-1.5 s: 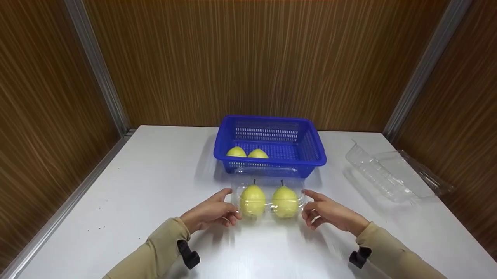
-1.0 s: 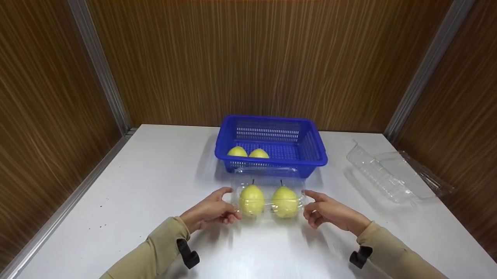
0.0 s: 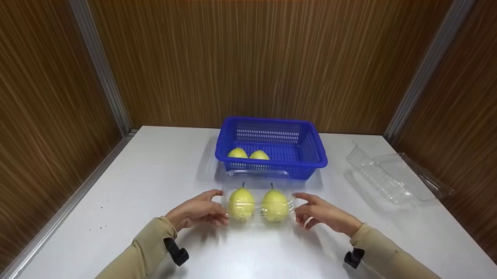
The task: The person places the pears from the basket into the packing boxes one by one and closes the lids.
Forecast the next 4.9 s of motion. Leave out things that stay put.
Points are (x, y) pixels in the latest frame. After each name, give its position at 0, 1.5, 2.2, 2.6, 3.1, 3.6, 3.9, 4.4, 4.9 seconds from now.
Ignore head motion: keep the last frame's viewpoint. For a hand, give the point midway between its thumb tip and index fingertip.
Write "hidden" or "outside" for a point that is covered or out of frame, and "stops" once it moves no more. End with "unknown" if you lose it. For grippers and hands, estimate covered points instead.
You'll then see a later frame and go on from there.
clear plastic box with two pears: (258, 198) (206, 189) (188, 185) (184, 179) (182, 176) stops
clear plastic clamshell box: (396, 177) (396, 177) (396, 177) (396, 177) (396, 177) (396, 177) (390, 178) (383, 182) (381, 186)
left hand: (229, 201) (175, 191) (156, 186) (153, 182) (151, 178) (150, 178) (150, 171) (153, 166) (178, 161)
right hand: (298, 200) (326, 182) (355, 171) (377, 164) (401, 162) (419, 171) (406, 182) (391, 184) (389, 185)

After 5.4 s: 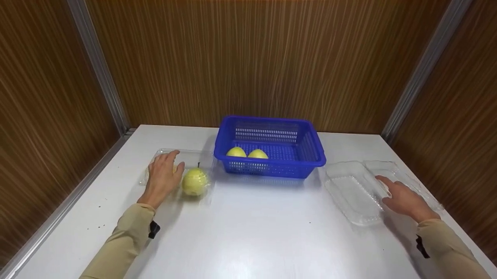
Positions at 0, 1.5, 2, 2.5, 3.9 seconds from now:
clear plastic clamshell box: (376, 191) (334, 205) (319, 206) (308, 206) (295, 206)
left hand: (185, 156) (199, 157) (205, 157) (213, 156) (261, 148)
right hand: (383, 187) (338, 199) (322, 199) (311, 198) (296, 197)

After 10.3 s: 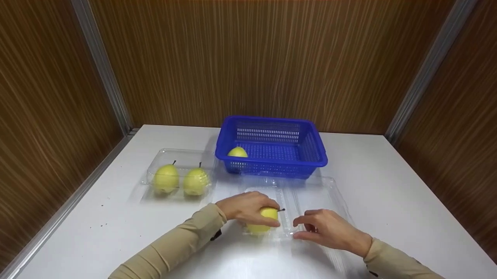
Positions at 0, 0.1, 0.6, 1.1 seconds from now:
left hand: (284, 216) (283, 215) (281, 193) (260, 155)

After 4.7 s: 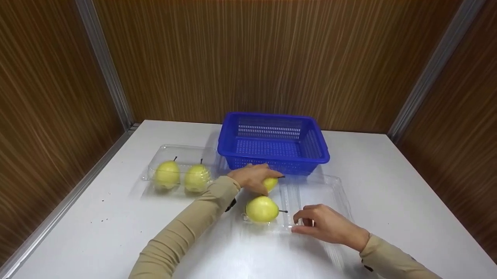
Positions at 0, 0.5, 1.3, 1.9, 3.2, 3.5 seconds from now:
left hand: (280, 184) (278, 185) (262, 168) (263, 168) (257, 174) (258, 174)
right hand: (297, 226) (298, 225) (305, 212) (349, 195) (338, 165) (315, 172)

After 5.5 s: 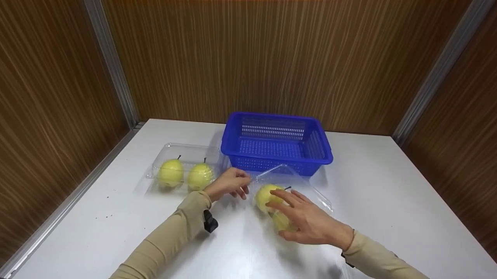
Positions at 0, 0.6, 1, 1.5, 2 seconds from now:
yellow pear: (285, 220) (293, 214) (296, 207) stops
left hand: (255, 181) (249, 188) (249, 195) stops
right hand: (278, 217) (290, 211) (304, 203) (321, 201) (320, 205)

